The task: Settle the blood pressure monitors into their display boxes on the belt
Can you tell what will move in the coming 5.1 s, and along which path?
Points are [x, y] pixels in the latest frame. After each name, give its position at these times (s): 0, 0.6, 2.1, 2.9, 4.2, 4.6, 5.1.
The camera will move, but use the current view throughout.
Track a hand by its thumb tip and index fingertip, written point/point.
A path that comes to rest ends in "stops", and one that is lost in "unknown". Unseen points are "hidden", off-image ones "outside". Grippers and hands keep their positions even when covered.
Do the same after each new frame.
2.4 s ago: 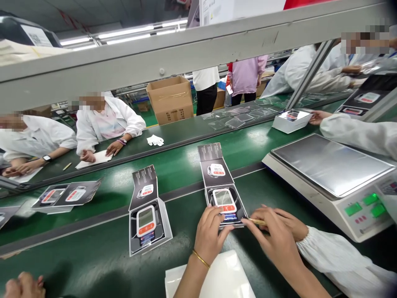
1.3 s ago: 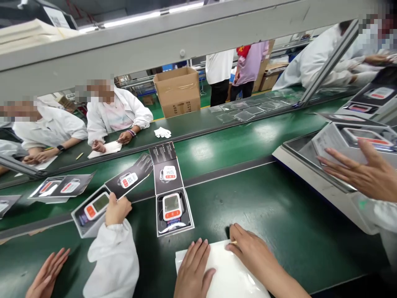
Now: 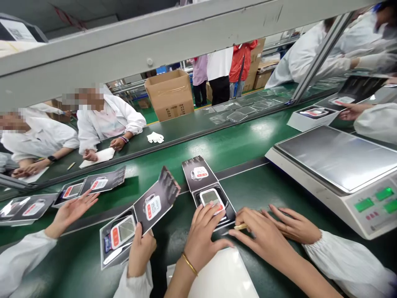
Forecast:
yellow-handled craft knife: [240, 227] [232, 249] [259, 264] [255, 213] [217, 273] [254, 261] [248, 235]
open display box with blood pressure monitor: [212, 204] [180, 214] [114, 178] [114, 178] hidden hidden hidden
open display box with blood pressure monitor: [313, 116] [313, 116] [232, 203] [225, 199] [155, 218] stops
open display box with blood pressure monitor: hidden hidden [327, 106] [327, 106] [327, 106] [327, 106] [219, 212]
left hand: [230, 241]/[226, 213] [188, 232]/[193, 215] [234, 243]/[229, 218] [237, 220]/[235, 212] [191, 275]/[197, 256] [210, 255]/[209, 232] [232, 247]/[228, 214]
right hand: [232, 227]/[240, 229] [222, 251]/[218, 230] [244, 268]/[255, 267] [249, 215]/[254, 216] [217, 277]/[216, 277] [239, 263]/[248, 265] [239, 235]/[246, 236]

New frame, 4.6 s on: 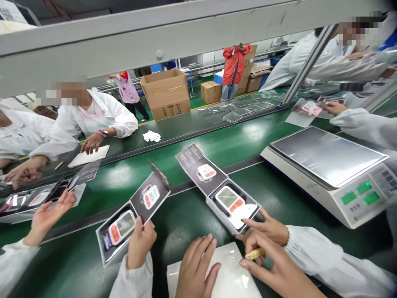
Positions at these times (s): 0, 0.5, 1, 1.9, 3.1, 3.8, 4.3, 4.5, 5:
yellow-handled craft knife: [254, 254] [248, 230] [236, 241] [216, 258] [251, 230] [221, 254] [209, 268] [238, 253] [266, 216]
open display box with blood pressure monitor: [231, 203] [220, 207] [208, 210] [71, 189] stops
open display box with blood pressure monitor: hidden [318, 108] [318, 108] [318, 108] [223, 203] [117, 231] stops
open display box with blood pressure monitor: hidden hidden hidden hidden [335, 138] [335, 138] [335, 138] [335, 138] [223, 194]
left hand: [211, 251]/[211, 228] [232, 242]/[228, 211] [215, 231]/[220, 212] [197, 281]/[196, 256] [228, 227]/[231, 213] [181, 271]/[182, 249] [196, 284]/[192, 255] [204, 270]/[200, 244] [231, 216]/[232, 200]
right hand: [241, 257]/[250, 259] [240, 229]/[246, 231] [225, 251]/[218, 232] [212, 261]/[215, 260] [241, 230]/[241, 228] [220, 254]/[221, 256] [206, 271]/[210, 267] [227, 254]/[233, 256] [260, 218]/[258, 216]

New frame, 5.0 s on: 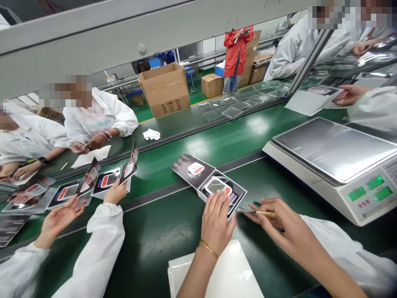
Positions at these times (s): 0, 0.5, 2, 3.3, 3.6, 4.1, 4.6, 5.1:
yellow-handled craft knife: [265, 214] [250, 205] [212, 273] [235, 227] [236, 249] [220, 274] [243, 263] [223, 265]
open display box with blood pressure monitor: [221, 193] [217, 193] [77, 193] [77, 193] [77, 193] [77, 193] hidden hidden
open display box with blood pressure monitor: [313, 99] [313, 99] [313, 99] [217, 199] [167, 214] [93, 188] stops
left hand: [230, 214]/[231, 199] [226, 210]/[226, 204] [184, 271]/[195, 257] [222, 218]/[220, 208] [173, 232]/[174, 223] [199, 277]/[205, 259] [203, 265]/[208, 249] [198, 259]/[203, 242]
right hand: [260, 216]/[258, 214] [247, 208]/[246, 209] [210, 277]/[211, 273] [240, 227]/[227, 213] [233, 249]/[225, 240] [224, 272]/[219, 274] [230, 268]/[239, 268] [225, 265]/[223, 265]

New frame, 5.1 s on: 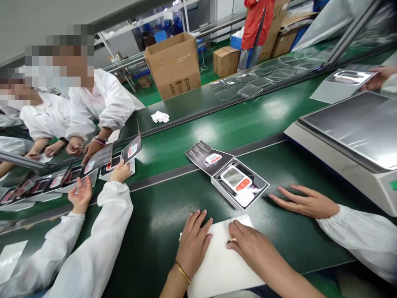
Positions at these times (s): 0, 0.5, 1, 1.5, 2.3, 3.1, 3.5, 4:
yellow-handled craft knife: [232, 240] [243, 248] [282, 190] [251, 210] [257, 253] [270, 185] [256, 210] [257, 250]
open display box with blood pressure monitor: [239, 182] [239, 182] [239, 181] [220, 183] [81, 167] stops
open display box with blood pressure monitor: [342, 83] [342, 83] [342, 83] [342, 83] [342, 83] [240, 172] [216, 182] [143, 210]
left hand: [207, 233]/[212, 219] [211, 233]/[215, 219] [255, 198]/[256, 185] [227, 201]/[231, 187] [225, 259]/[230, 238] [239, 191]/[242, 179] [218, 198]/[220, 185] [166, 218]/[163, 208]
right hand: [233, 241]/[232, 240] [235, 250]/[242, 247] [272, 190]/[278, 193] [243, 210]/[238, 191] [253, 250]/[254, 252] [257, 185]/[263, 187] [243, 208]/[242, 187] [248, 250]/[248, 245]

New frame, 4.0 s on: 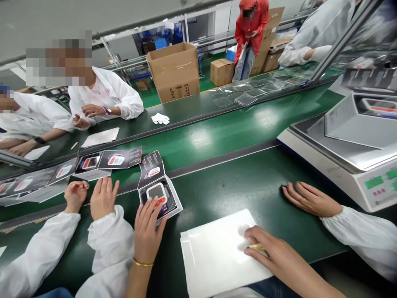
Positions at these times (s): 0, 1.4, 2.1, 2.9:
yellow-handled craft knife: [256, 247] hidden [266, 196] [251, 211]
open display box with blood pressure monitor: [159, 199] [118, 150] stops
open display box with blood pressure monitor: [370, 118] [370, 118] [231, 175] [215, 180]
left hand: [168, 217]/[165, 206] [233, 214]/[234, 197] [240, 202]/[236, 181] [218, 198]/[219, 185]
right hand: [247, 247]/[247, 243] [259, 193]/[248, 200] [256, 193]/[263, 197] [241, 211]/[240, 191]

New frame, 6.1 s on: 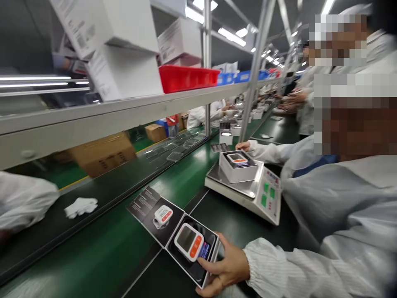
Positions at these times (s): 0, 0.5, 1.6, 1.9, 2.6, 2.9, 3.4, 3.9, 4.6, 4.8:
yellow-handled craft knife: hidden outside outside outside [217, 274] [219, 265] outside outside outside outside
open display box with blood pressure monitor: [191, 244] [191, 244] outside hidden hidden hidden hidden hidden hidden hidden
open display box with blood pressure monitor: [238, 163] [238, 163] [238, 163] [238, 163] [182, 265] [180, 265] outside outside stops
right hand: [212, 276]/[199, 289] [230, 264]/[227, 264] outside outside [208, 283]/[216, 277] [210, 275]/[212, 272] outside/[221, 297] outside outside outside

